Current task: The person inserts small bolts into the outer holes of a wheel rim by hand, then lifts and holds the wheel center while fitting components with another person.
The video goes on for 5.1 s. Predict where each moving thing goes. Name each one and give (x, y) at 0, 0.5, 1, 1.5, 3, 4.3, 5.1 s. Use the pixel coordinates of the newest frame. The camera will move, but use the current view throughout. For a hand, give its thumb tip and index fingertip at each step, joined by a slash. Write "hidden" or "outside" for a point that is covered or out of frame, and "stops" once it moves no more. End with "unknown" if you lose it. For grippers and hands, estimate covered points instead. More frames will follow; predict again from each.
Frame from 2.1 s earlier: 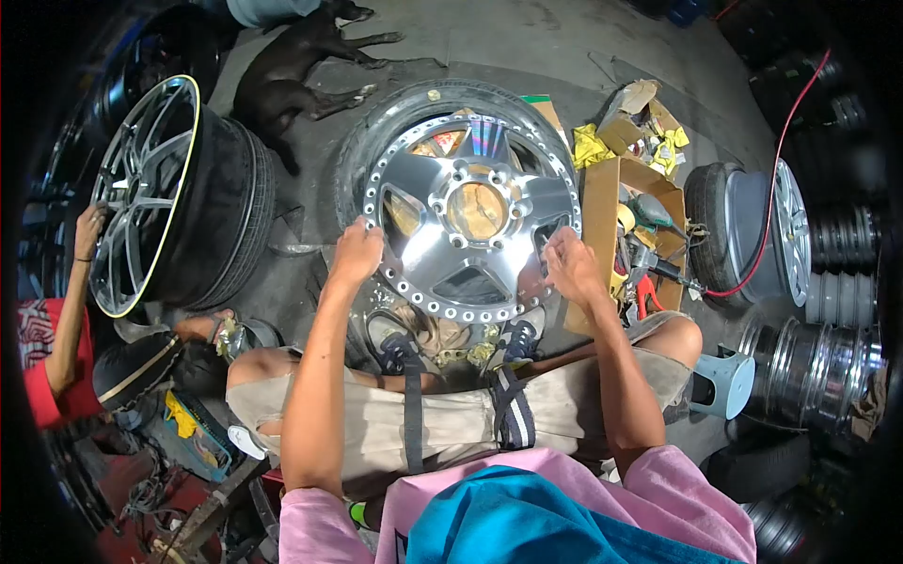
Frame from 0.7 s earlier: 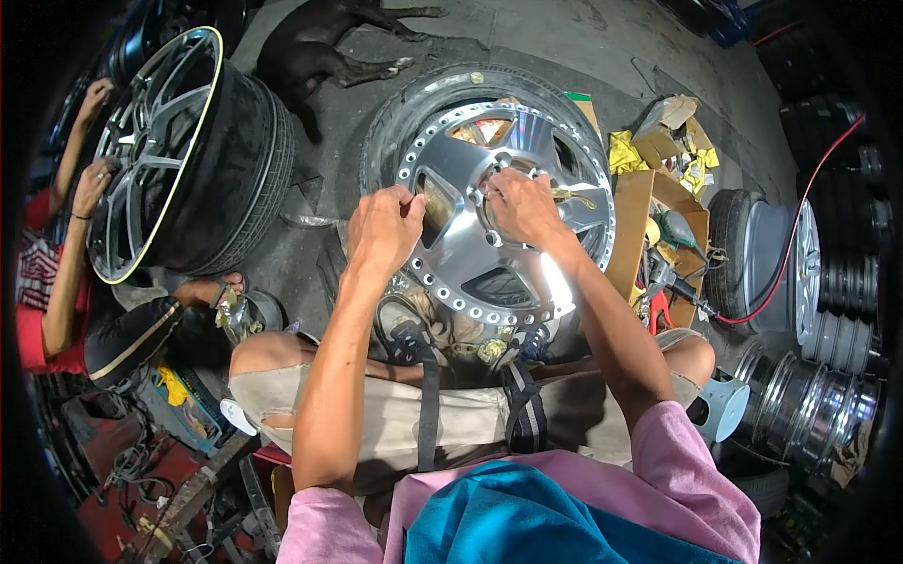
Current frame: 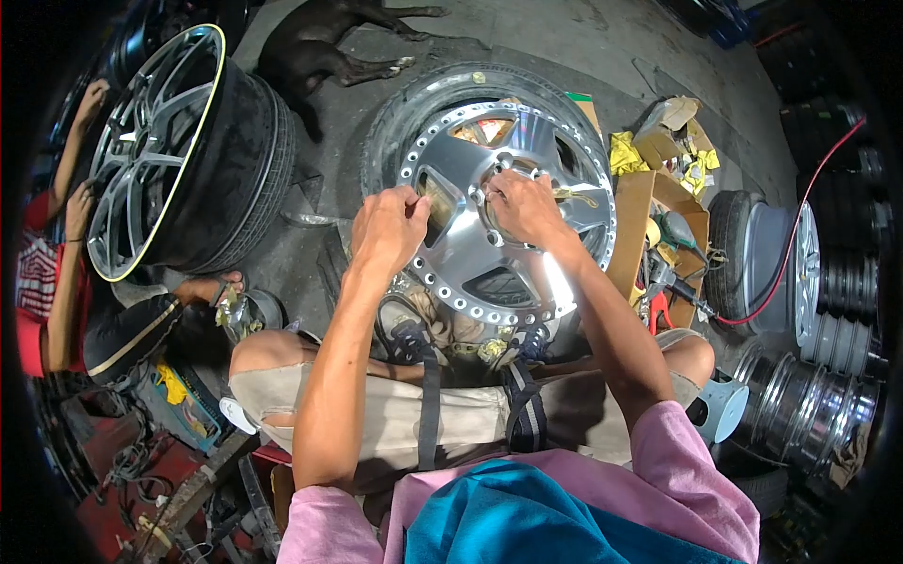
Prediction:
polished five-spoke wheel center: (506, 206) (505, 206) (507, 207) (515, 208) (532, 212) (539, 215) (567, 222)
left hand: (424, 201)/(415, 209) (427, 202)/(417, 212) (429, 205)/(420, 210) (530, 273)/(518, 266) (536, 237)/(511, 227) (529, 229)/(520, 225) (379, 120)/(357, 129)
right hand: (497, 194)/(493, 192) (487, 196)/(492, 195) (505, 196)/(505, 192) (555, 269)/(537, 230) (643, 285)/(641, 275) (642, 292)/(641, 288) (636, 289)/(633, 285)

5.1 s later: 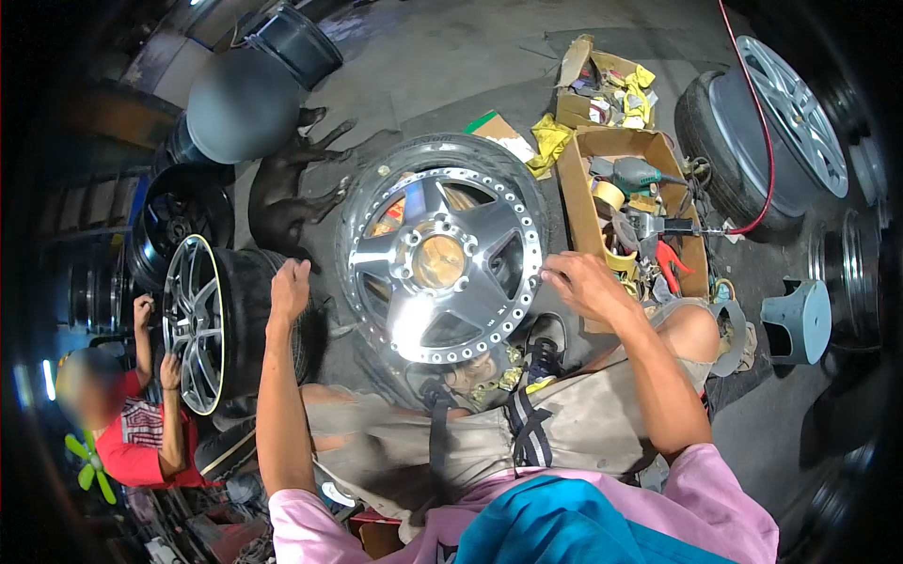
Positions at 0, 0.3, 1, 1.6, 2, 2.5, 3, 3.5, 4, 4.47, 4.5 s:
polished five-spoke wheel center: (442, 261) (436, 259) (436, 261) (432, 252) (371, 220) (374, 241) (359, 246) (328, 248) (322, 253) (329, 249) (329, 248)
small thin metal hand tool: hidden hidden hidden hidden hidden hidden hidden (422, 253) (404, 232) (410, 220) (411, 222)
left hand: (306, 262)/(301, 273) (314, 283)/(309, 292) (346, 237)/(347, 241) (357, 225)/(335, 227) (262, 242)/(249, 240) (313, 233)/(296, 226) (317, 194)/(296, 197) (287, 211)/(278, 217) (287, 234)/(276, 233) stops
right hand: (548, 276)/(548, 273) (545, 253)/(548, 254) (529, 248)/(553, 253) (522, 256)/(543, 257) (490, 231)/(495, 222) (512, 308)/(519, 298) (481, 324)/(475, 313) (440, 260)/(427, 244) (426, 241)/(408, 230) stops

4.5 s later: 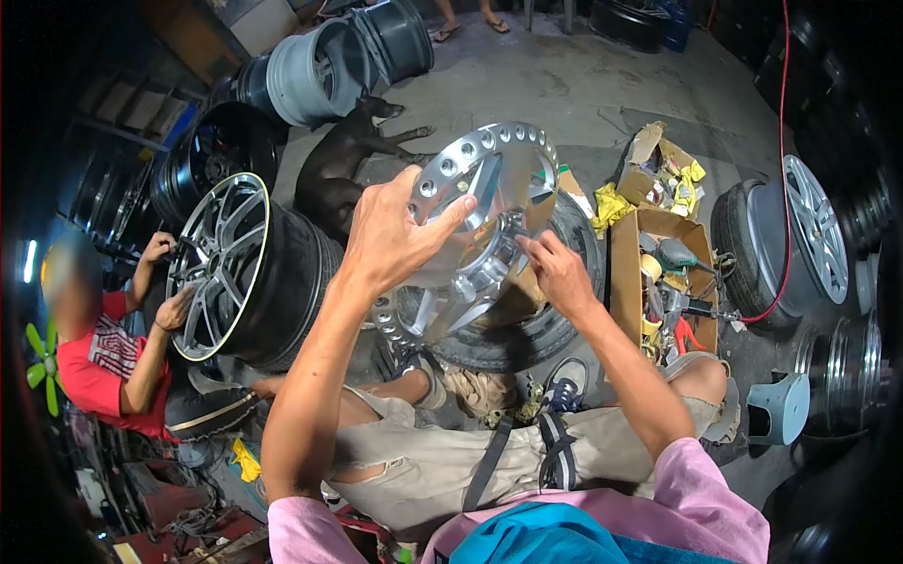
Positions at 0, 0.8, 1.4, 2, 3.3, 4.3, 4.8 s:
polished five-spoke wheel center: (470, 234) (474, 235) (479, 236) (493, 239) (430, 262) (472, 244) (488, 250)
small thin metal hand tool: (522, 240) (498, 295) (477, 310) (475, 319) hidden (529, 222) (529, 274)
left hand: (464, 205)/(435, 197) (466, 210)/(434, 203) (459, 212)/(435, 203) (476, 214)/(445, 207) (365, 227)/(371, 251) (502, 153)/(463, 141) (536, 178)/(487, 159)
right hand: (535, 259)/(522, 242) (489, 294)/(483, 284) (475, 305)/(473, 290) (472, 292)/(459, 285) (516, 259)/(505, 266) (533, 238)/(532, 228) (523, 279)/(531, 275)

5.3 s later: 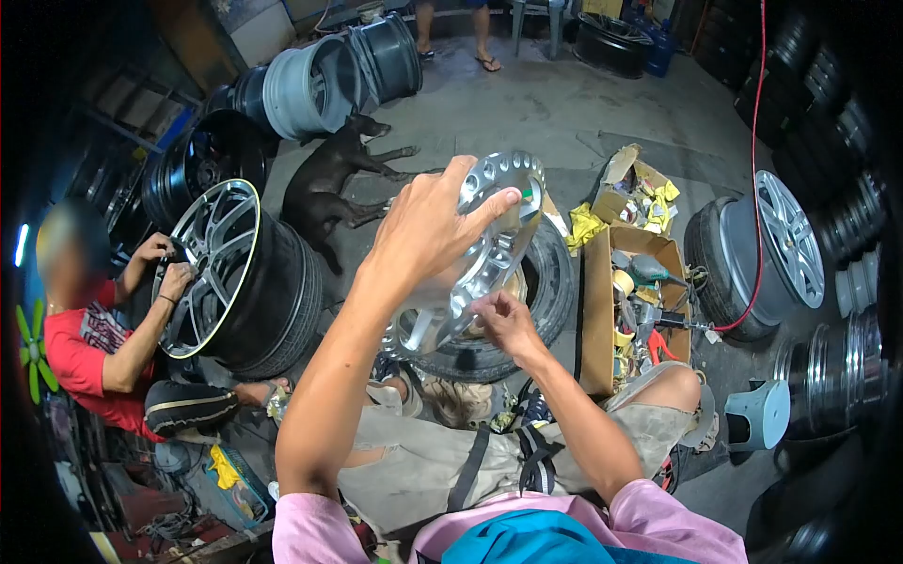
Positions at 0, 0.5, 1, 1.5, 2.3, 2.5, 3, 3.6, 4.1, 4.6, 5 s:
polished five-spoke wheel center: (468, 254) (475, 259) (471, 256) (469, 257) (463, 260) (465, 258) (462, 254) (484, 260) (473, 258) (463, 228) (468, 226)
small thin metal hand tool: (483, 306) (490, 304) (504, 290) (487, 307) (512, 246) (515, 263) (512, 232) (520, 290) (508, 292) (495, 294) (522, 240)
left hand: (509, 197)/(469, 177) (518, 212)/(480, 185) (502, 184)/(475, 182) (495, 189)/(465, 182) (504, 191)/(473, 182) (498, 188)/(467, 182) (489, 181)/(459, 177) (468, 238)/(454, 219) (468, 249)/(445, 249) (482, 148)/(441, 172) (492, 153)/(451, 165)
right hand: (476, 302)/(481, 306) (482, 299)/(489, 304) (503, 294)/(504, 287) (481, 312)/(484, 300) (525, 263)/(516, 249) (521, 271)/(515, 256) (526, 252)/(511, 237) (526, 300)/(520, 287) (493, 312)/(480, 292) (502, 295)/(489, 293) (527, 250)/(529, 239)

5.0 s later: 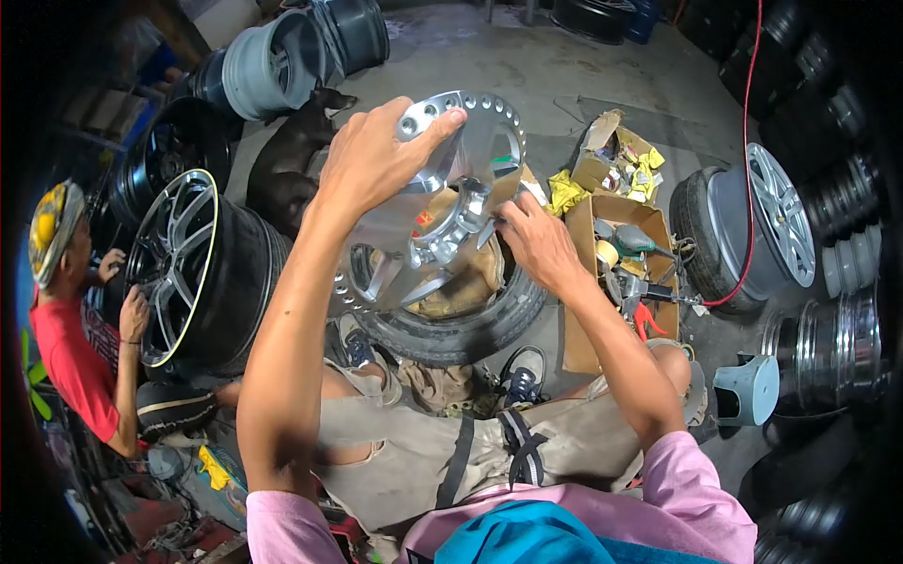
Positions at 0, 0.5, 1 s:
left hand: (456, 118)/(410, 134) (466, 134)/(414, 146) (465, 143)/(409, 150)
right hand: (503, 227)/(504, 213) (491, 225)/(498, 219) (460, 259)/(469, 267)

